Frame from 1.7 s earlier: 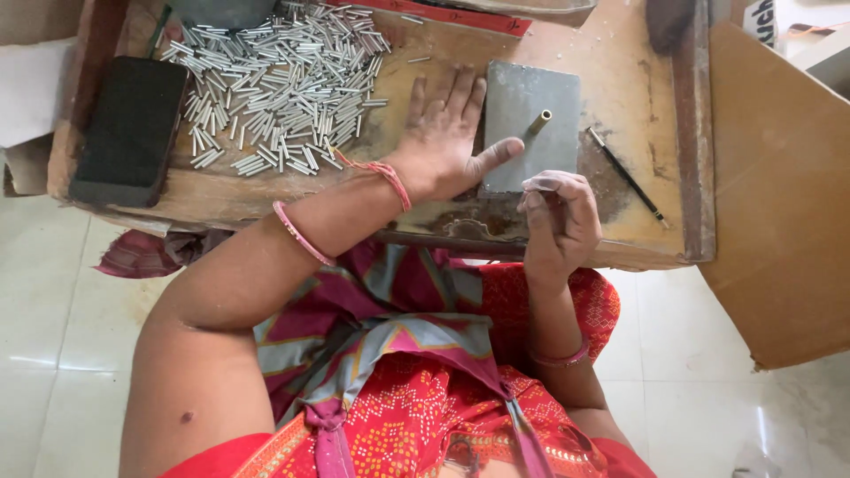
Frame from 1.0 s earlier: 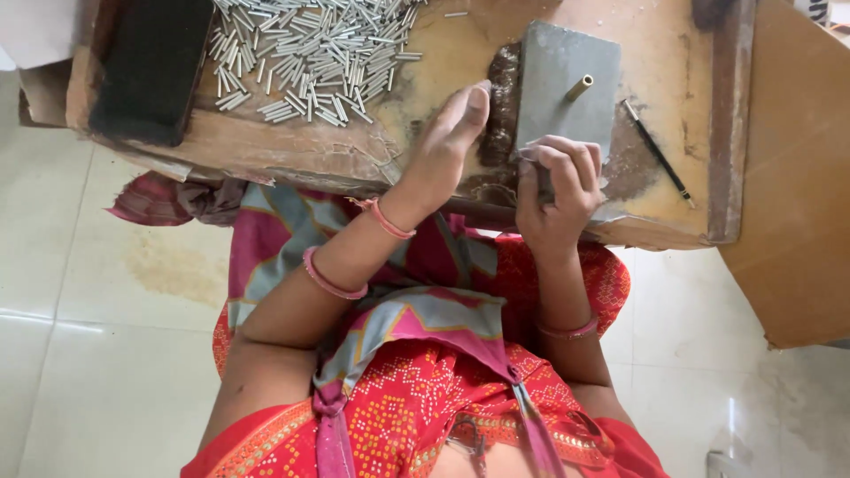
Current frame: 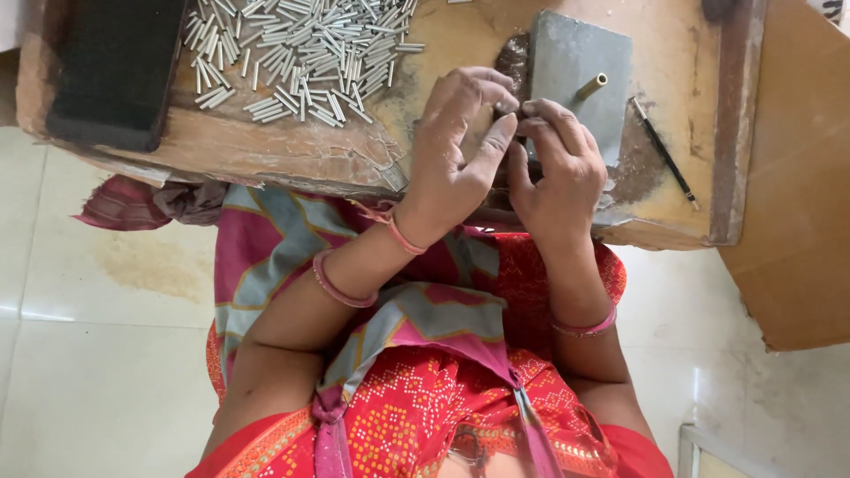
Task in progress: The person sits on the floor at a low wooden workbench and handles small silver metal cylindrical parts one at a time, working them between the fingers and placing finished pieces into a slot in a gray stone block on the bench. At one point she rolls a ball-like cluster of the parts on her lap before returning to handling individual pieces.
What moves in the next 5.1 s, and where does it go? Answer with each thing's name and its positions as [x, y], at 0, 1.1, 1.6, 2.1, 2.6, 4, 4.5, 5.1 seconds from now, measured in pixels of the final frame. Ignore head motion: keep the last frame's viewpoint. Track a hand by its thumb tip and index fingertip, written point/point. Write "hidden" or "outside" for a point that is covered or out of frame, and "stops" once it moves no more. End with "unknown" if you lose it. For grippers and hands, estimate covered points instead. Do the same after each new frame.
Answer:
small silver metal tube: hidden [548, 196] [547, 199] hidden hidden [447, 106] stops
small grayish-white scrap: hidden hidden [557, 200] [544, 196] [549, 193] [556, 237] [558, 246] [558, 247]
left hand: [508, 116]/[504, 93] [535, 200]/[551, 186] [538, 200]/[536, 200] [447, 94]/[460, 68] [442, 101]/[456, 80] [528, 248]/[524, 243] [530, 254]/[524, 249] [524, 246]/[512, 237]
right hand: [518, 143]/[523, 122] [557, 189]/[553, 184] [538, 212]/[563, 198] [546, 199]/[547, 195] [548, 194]/[553, 193] [559, 249]/[563, 242] [556, 253]/[560, 250] [567, 257]/[572, 249]

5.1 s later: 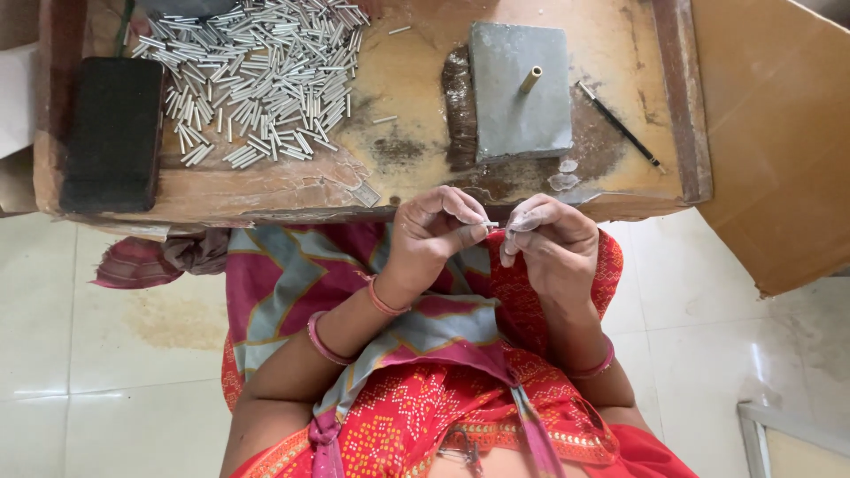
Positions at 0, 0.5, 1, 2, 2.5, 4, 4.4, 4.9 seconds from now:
small silver metal tube: [490, 224] [488, 230] [490, 233] [501, 239] [503, 246] hidden hidden [487, 182]
small grayish-white scrap: [513, 227] [510, 224] [505, 230] [516, 233] [516, 242] [504, 210] [584, 155] hidden
left hand: [484, 233]/[470, 226] [488, 239]/[476, 232] [486, 238]/[476, 235] [498, 239]/[483, 238] [501, 245]/[482, 248] [456, 202]/[451, 165] [449, 168]/[462, 149] [482, 183]/[476, 177]
right hand: [523, 235]/[524, 226] [512, 235]/[512, 228] [509, 235]/[507, 232] [509, 240]/[519, 234] [514, 249]/[521, 243] [503, 208]/[506, 203] [596, 157]/[600, 160] [529, 162]/[532, 151]

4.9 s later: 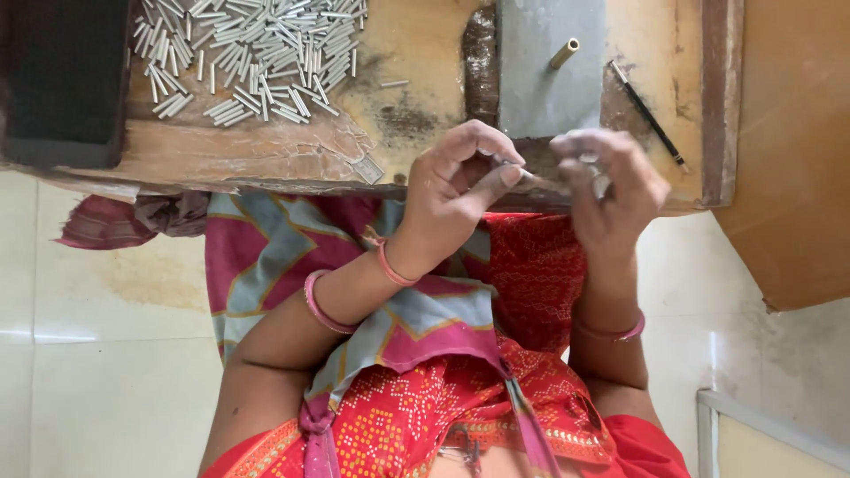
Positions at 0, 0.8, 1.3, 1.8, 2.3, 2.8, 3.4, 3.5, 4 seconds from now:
thin black pencil-like tool: [648, 114] [536, 188] [522, 201] [546, 217] [551, 224] [560, 210] [559, 210] [550, 221] [552, 224]
small silver metal tube: [523, 173] [480, 150] [478, 162] [514, 201] [512, 198] [522, 205] [522, 198] [519, 206] [513, 205]
left hand: [516, 172]/[512, 166] [469, 141]/[469, 136] [480, 161]/[481, 155] [505, 197]/[514, 193] [503, 183]/[507, 183] [521, 207]/[518, 200] [516, 199]/[515, 193] [514, 205]/[515, 201] [509, 198]/[504, 193]
right hand: [567, 152]/[573, 140] [546, 190]/[560, 187] [524, 201]/[535, 196] [515, 204]/[525, 207] [519, 214]/[530, 219] [529, 213]/[532, 210] [527, 208]/[528, 207] [521, 210]/[520, 211] [521, 213]/[520, 217]

